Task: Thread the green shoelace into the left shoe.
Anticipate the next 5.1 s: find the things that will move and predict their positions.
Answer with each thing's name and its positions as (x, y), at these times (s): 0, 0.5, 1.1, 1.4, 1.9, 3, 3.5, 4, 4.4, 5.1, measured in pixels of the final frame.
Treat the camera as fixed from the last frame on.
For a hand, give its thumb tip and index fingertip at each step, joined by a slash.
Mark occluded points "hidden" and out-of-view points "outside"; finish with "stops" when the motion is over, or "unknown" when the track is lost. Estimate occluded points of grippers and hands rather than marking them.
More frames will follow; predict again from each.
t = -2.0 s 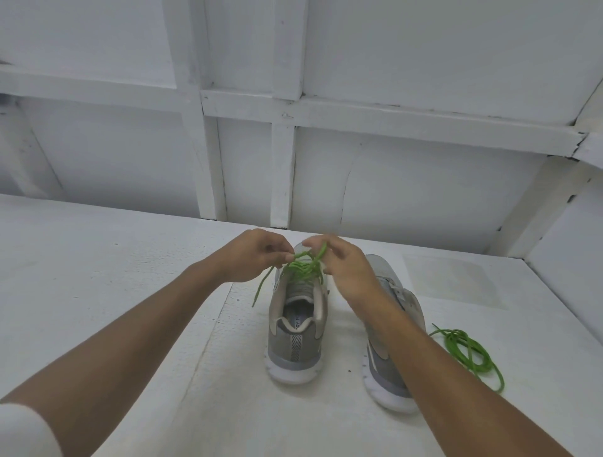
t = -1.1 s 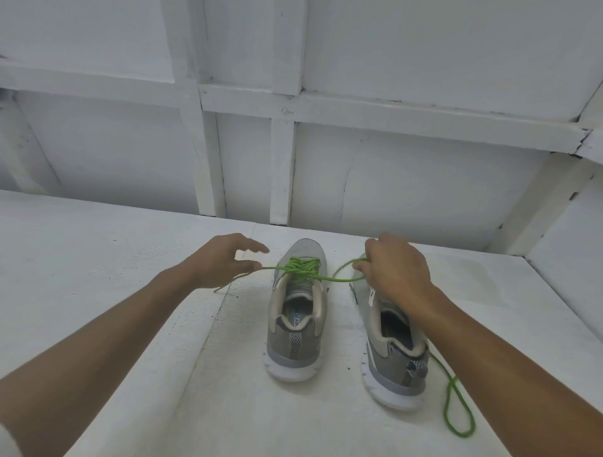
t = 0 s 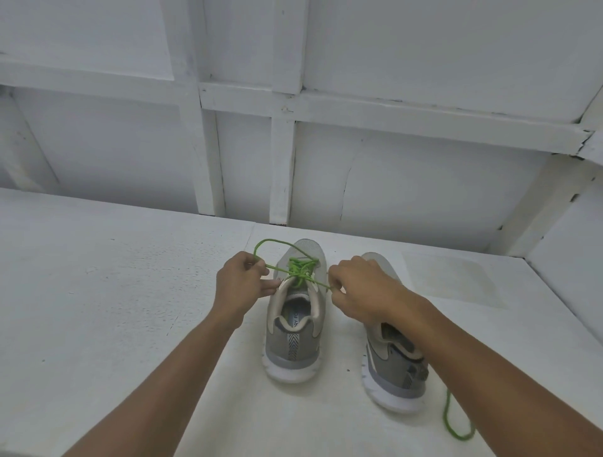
left hand: (259, 264)/(263, 267) (260, 263)/(263, 266) (280, 235)/(281, 239) (299, 253)/(301, 249) (306, 266)/(296, 269) (295, 266)/(297, 267) (282, 264)/(278, 269) (275, 264)/(279, 266) (272, 265)/(278, 266) (270, 259)/(275, 259)
right hand: (335, 284)/(335, 290) (310, 256)/(303, 252) (298, 256)/(289, 252) (302, 248)/(294, 261) (302, 251)/(298, 251) (302, 268)/(295, 262) (322, 284)/(317, 283) (316, 285)/(323, 290) (327, 290)/(337, 295) (327, 297)/(334, 303)

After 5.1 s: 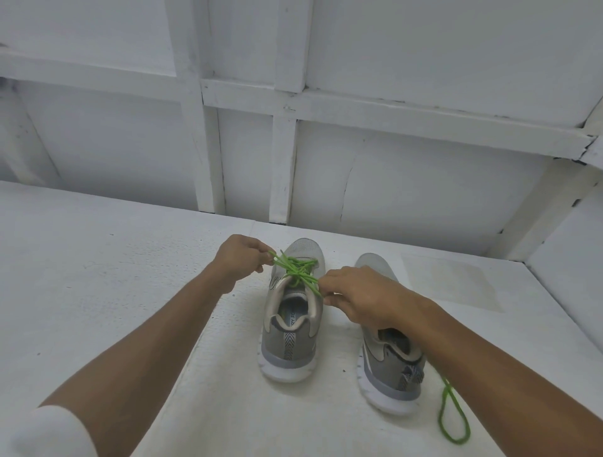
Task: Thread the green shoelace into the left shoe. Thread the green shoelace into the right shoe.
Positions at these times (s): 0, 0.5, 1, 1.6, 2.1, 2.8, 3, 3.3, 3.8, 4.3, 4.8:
green shoelace: (299, 270) (350, 282) stops
green shoelace: (452, 410) (452, 410) (452, 410) (476, 370) (465, 370) (476, 334) (460, 336) (445, 333) (443, 331) (439, 330) (436, 326)
gray sneaker with white sole: (388, 337) (388, 337) (403, 332) (401, 334) (396, 334) (396, 335) (385, 333) (380, 332) stops
left hand: (267, 258)/(273, 257) (332, 234)/(341, 221) (389, 301)/(386, 298) (378, 305)/(382, 291) (377, 305)/(378, 291) (391, 280)/(398, 266) (379, 261)/(382, 263) (380, 274)/(373, 270) (380, 279)/(375, 273) (376, 281)/(373, 279) (367, 254)/(360, 257)
right hand: (324, 297)/(331, 303) (398, 274)/(388, 252) (410, 308)/(402, 300) (457, 331)/(449, 330) (437, 321)/(435, 324) (455, 227)/(451, 227) (415, 262)/(408, 263) (403, 276)/(400, 278) (401, 279)/(396, 283) (391, 280)/(392, 283) (401, 283)/(389, 283)

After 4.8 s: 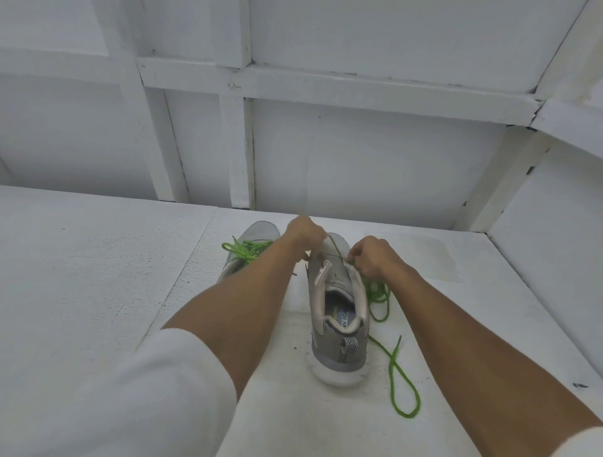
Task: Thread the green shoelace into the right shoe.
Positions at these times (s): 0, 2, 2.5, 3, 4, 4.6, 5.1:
green shoelace: (379, 298) (375, 309) (337, 258) (354, 263) (362, 276) (377, 267) (377, 285)
left hand: (323, 233)/(318, 236) (319, 256)/(317, 262) (253, 149)/(252, 141) (301, 246)/(300, 244) (308, 249)/(311, 242) stops
right hand: (358, 260)/(347, 260) (328, 256)/(331, 255) (354, 268)/(348, 277) (358, 266)/(361, 270) (351, 263)/(343, 256) (379, 239)/(378, 233) (372, 259)/(376, 267)

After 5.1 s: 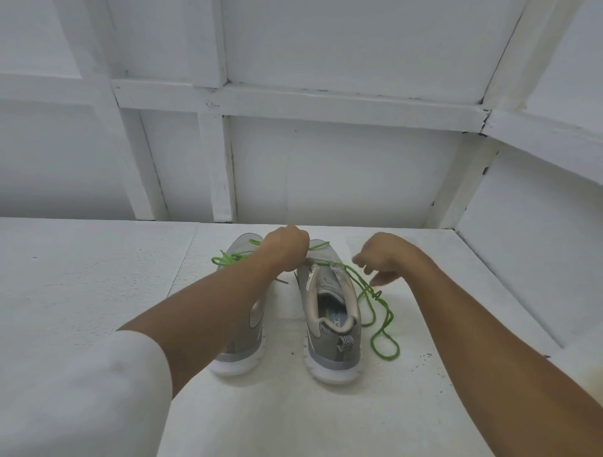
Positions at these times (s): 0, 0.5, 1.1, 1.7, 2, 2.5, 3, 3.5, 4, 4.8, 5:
green shoelace: (363, 285) (315, 260) (316, 258) (352, 270) (366, 254) (360, 290) (361, 294) (309, 259) (313, 251) (315, 260) (319, 262)
left hand: (295, 254)/(297, 251) (267, 205)/(273, 205) (298, 171)/(305, 175) (319, 260)/(304, 264) (317, 260)/(304, 265) (316, 261)/(303, 266) (315, 256)/(301, 262) (320, 151)/(328, 149) (384, 153)/(412, 143) (311, 198)/(317, 201) (330, 244)/(335, 242)
right hand: (357, 261)/(361, 268) (349, 276)/(349, 281) (347, 251)/(349, 251) (362, 271)/(364, 270) (386, 239)/(384, 244) (379, 277)/(365, 279) (373, 296)/(366, 300) (335, 252)/(348, 269) (338, 274)/(342, 275) (346, 272)/(348, 274) (346, 273)/(345, 276)

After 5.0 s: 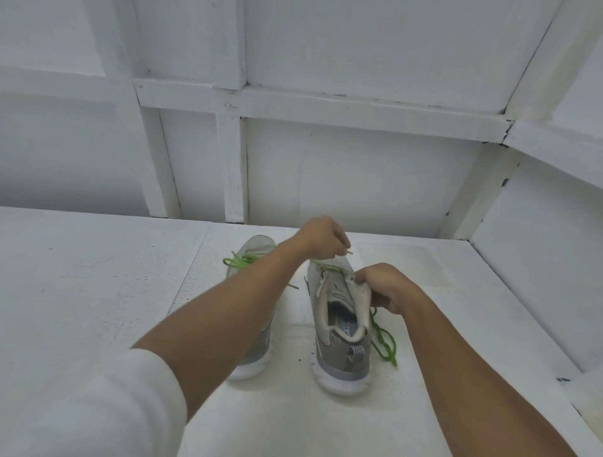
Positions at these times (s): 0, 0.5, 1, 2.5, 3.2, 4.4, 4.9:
green shoelace: (330, 268) (293, 247) (294, 247) (351, 272) (358, 270) (383, 309) (384, 312)
left hand: (343, 250)/(348, 249) (334, 268)/(339, 270) (334, 269)/(336, 271) (310, 268)/(314, 270) (308, 270)/(312, 272) (348, 260)/(364, 264) (360, 263)/(362, 263)
right hand: (357, 281)/(356, 283) (361, 286)/(353, 286) (361, 287)/(352, 285) (372, 230)/(376, 236) (356, 233)/(352, 227) (382, 288)/(389, 294) (383, 300)/(391, 304)

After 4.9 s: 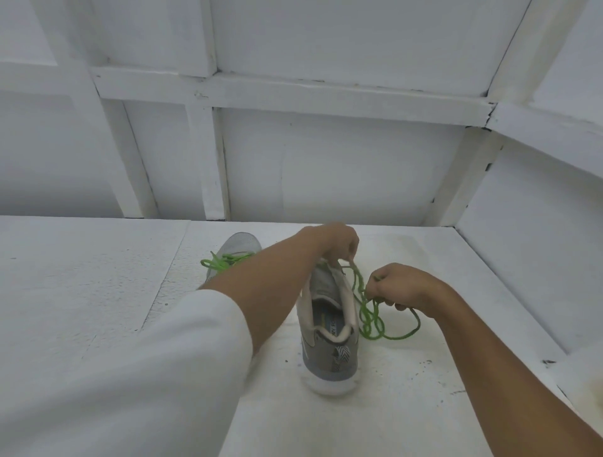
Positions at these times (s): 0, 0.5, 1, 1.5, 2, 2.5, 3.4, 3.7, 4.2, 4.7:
green shoelace: (371, 306) (336, 251) (344, 244) (350, 266) (354, 269) (360, 296) (363, 311) (362, 311) (364, 341) (310, 262)
left hand: (346, 257)/(348, 256) (334, 184)/(335, 179) (368, 160)/(370, 151) (423, 317)/(433, 308) (417, 300)/(436, 283) (319, 260)/(303, 264) (293, 268)/(299, 269) (291, 266)/(298, 269) (298, 264)/(300, 268) (181, 144)/(178, 135)
right hand: (370, 294)/(377, 298) (359, 272)/(349, 268) (374, 199)/(365, 204) (388, 190)/(382, 193) (370, 183)/(361, 188) (324, 250)/(322, 253) (317, 266)/(312, 268) (315, 268)/(312, 270) (307, 265)/(307, 266) (330, 280)/(346, 283)

